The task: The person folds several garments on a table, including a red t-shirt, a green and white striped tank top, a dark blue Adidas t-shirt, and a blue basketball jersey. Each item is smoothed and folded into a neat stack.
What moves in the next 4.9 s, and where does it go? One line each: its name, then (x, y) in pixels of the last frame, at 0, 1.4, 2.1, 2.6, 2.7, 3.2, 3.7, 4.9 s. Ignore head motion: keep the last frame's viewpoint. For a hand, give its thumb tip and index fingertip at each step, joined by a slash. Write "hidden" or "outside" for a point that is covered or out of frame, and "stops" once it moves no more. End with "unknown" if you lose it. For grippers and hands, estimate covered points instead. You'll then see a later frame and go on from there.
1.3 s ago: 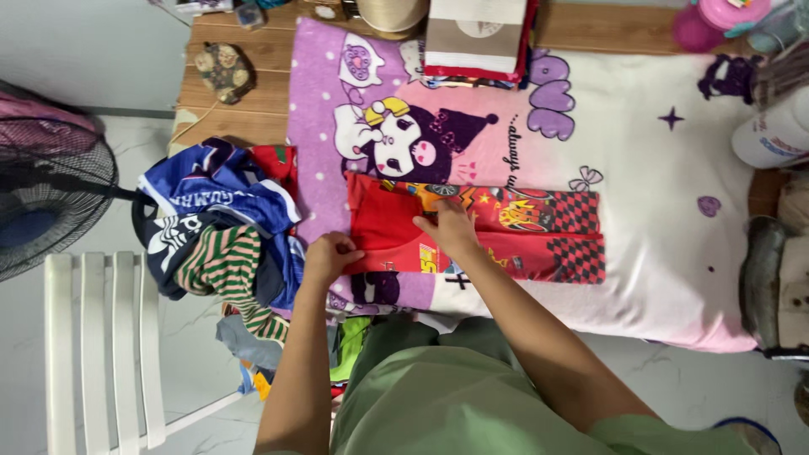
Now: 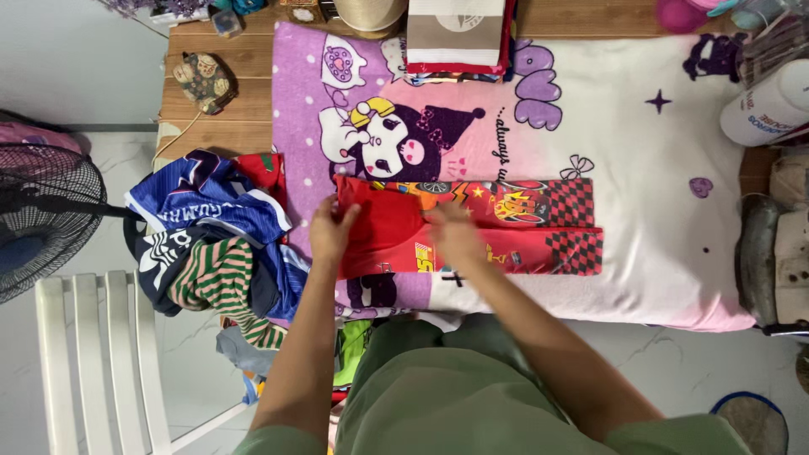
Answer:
red Cars print t-shirt: (468, 229) (504, 227) (518, 228) (548, 224) (550, 221) (556, 227) (488, 224) (481, 228)
left hand: (354, 208)/(335, 201) (419, 258)/(411, 197) (442, 224)/(420, 208) (496, 229)/(514, 199) (504, 204)/(514, 174) (532, 195)/(521, 182) (437, 240)/(423, 226) (452, 191)/(439, 192)
right hand: (437, 230)/(434, 217) (467, 212)/(475, 212) (491, 213)/(506, 202) (527, 211)/(534, 202) (553, 217)/(558, 209) (566, 247)/(588, 244) (506, 197)/(518, 185) (519, 203)/(524, 202)

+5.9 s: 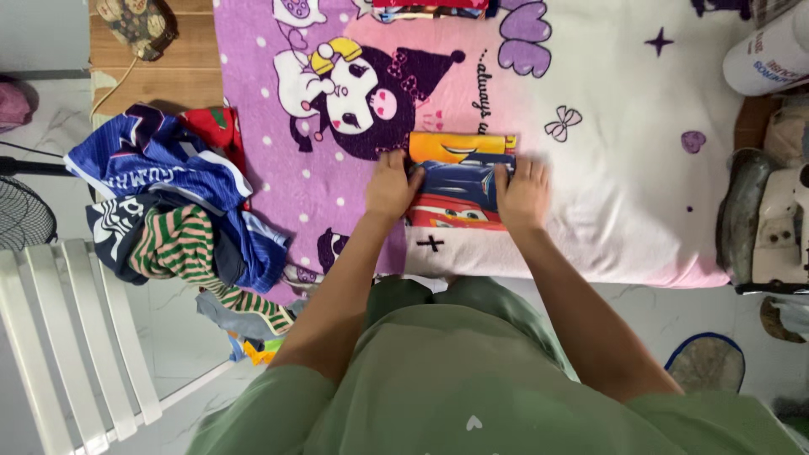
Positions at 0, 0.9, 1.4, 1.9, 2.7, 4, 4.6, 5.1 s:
red Cars print t-shirt: (461, 181) outside outside outside outside stops
green and white striped tank top: (183, 253) (183, 253) (183, 253) (183, 253) (183, 253) (137, 298) (259, 168) (528, 16)
left hand: (424, 172)/(403, 152) outside (418, 6)/outside outside (419, 129)/(405, 74) (26, 263)/(47, 251) (185, 198)/(158, 153) (203, 33)/(208, 30)
right hand: (497, 165)/(517, 157) outside outside outside (450, 125)/(472, 75) (271, 226)/(258, 191) (298, 88)/(305, 67) unknown

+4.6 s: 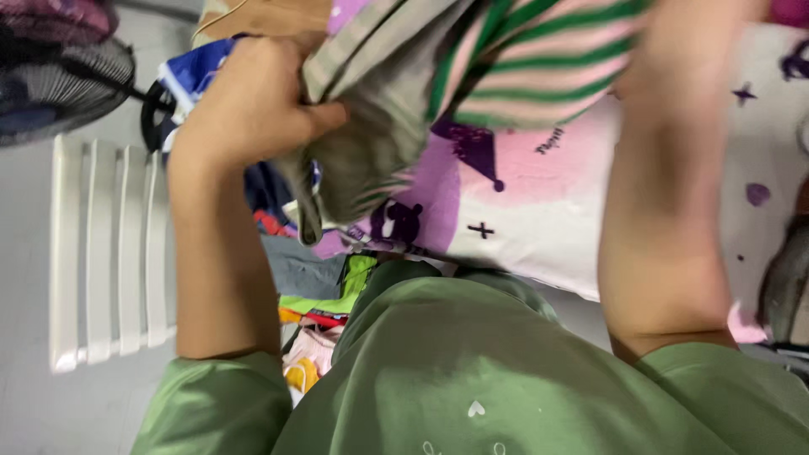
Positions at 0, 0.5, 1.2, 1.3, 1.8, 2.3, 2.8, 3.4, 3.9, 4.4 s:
green and white striped tank top: (442, 82) (671, 34) (515, 178) (512, 180) (512, 179) (508, 171) (512, 163) (516, 166) (505, 137) (521, 134)
left hand: (336, 107)/(328, 62) outside (382, 179)/(376, 141) (377, 187)/(376, 159) (418, 90)/(407, 92) (389, 166)/(383, 131) (363, 181)/(370, 162) (289, 129)/(297, 126) (375, 148)/(347, 132) (350, 155)/(337, 133)

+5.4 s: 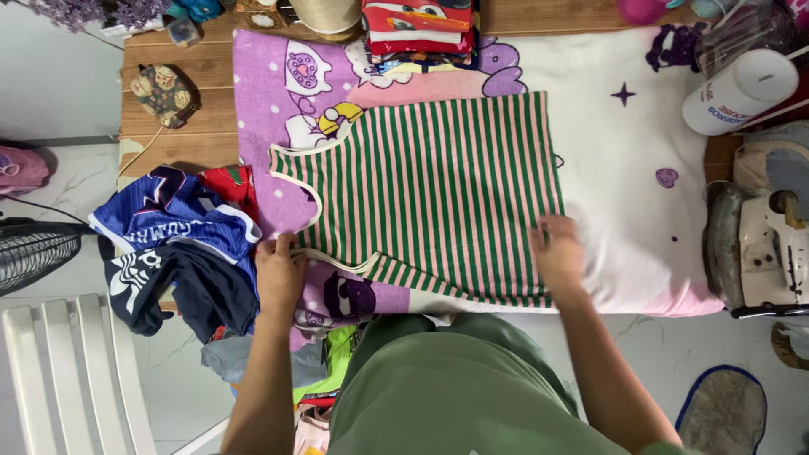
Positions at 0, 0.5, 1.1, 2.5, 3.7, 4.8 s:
green and white striped tank top: (432, 200) (432, 202) (424, 202) (439, 211) (440, 229) (430, 232)
left hand: (297, 257)/(288, 237) (307, 260)/(311, 243) (366, 243)/(355, 214) (426, 158)/(427, 132) (340, 192)/(345, 179) (382, 216)/(383, 193)
right hand: (532, 231)/(540, 222) (425, 327)/(402, 311) (491, 233)/(499, 203) (440, 156)/(443, 126) (546, 184)/(538, 172) (519, 174)/(537, 153)

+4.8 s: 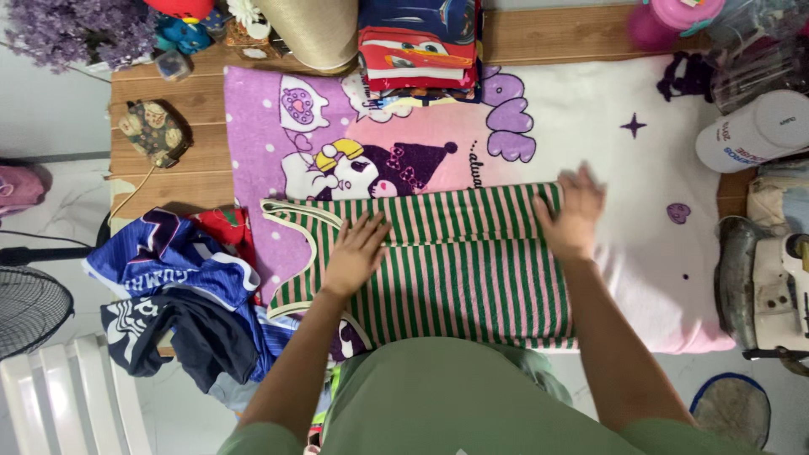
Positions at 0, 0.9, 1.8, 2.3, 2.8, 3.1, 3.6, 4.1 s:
green and white striped tank top: (436, 265) (441, 270) (433, 263) (429, 235) (431, 246) (428, 249) (428, 249) (429, 241)
left hand: (386, 249)/(386, 224) (408, 236)/(401, 207) (370, 333)/(380, 316) (361, 238)/(353, 236) (344, 285)/(338, 262) (303, 276)/(297, 261) (386, 248)/(380, 218) (432, 248)/(427, 220)
right hand: (529, 205)/(548, 184) (453, 230)/(456, 202) (561, 329)/(559, 308) (565, 231)/(570, 232) (561, 240)/(573, 238) (468, 269)/(466, 256) (499, 245)/(504, 216) (446, 242)/(448, 211)

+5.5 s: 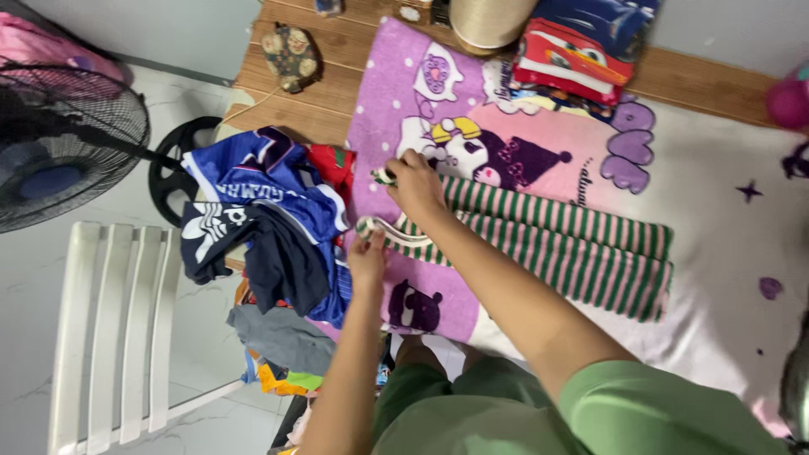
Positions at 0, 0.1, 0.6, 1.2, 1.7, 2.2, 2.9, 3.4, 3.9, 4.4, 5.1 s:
green and white striped tank top: (521, 243) (530, 246) (557, 252) (566, 257) (604, 255) (616, 264) (616, 263) (560, 262) (556, 246) (528, 248) (506, 270)
left hand: (384, 231)/(380, 234) (399, 228)/(396, 226) (528, 279)/(535, 266) (487, 238)/(476, 212) (562, 302)/(581, 246) (585, 305)/(607, 281) (579, 239)/(576, 220) (516, 275)/(497, 264) (535, 244)/(509, 225) (510, 259)/(496, 239) (477, 291)/(450, 269)
right hand: (392, 191)/(392, 169) (411, 190)/(414, 169) (538, 216)/(544, 202) (525, 223)/(550, 203) (600, 245)/(612, 231) (651, 271)/(653, 264) (652, 255)/(656, 257) (584, 228)/(594, 216) (580, 271)/(581, 278) (555, 260)/(562, 254) (528, 323)/(525, 317)

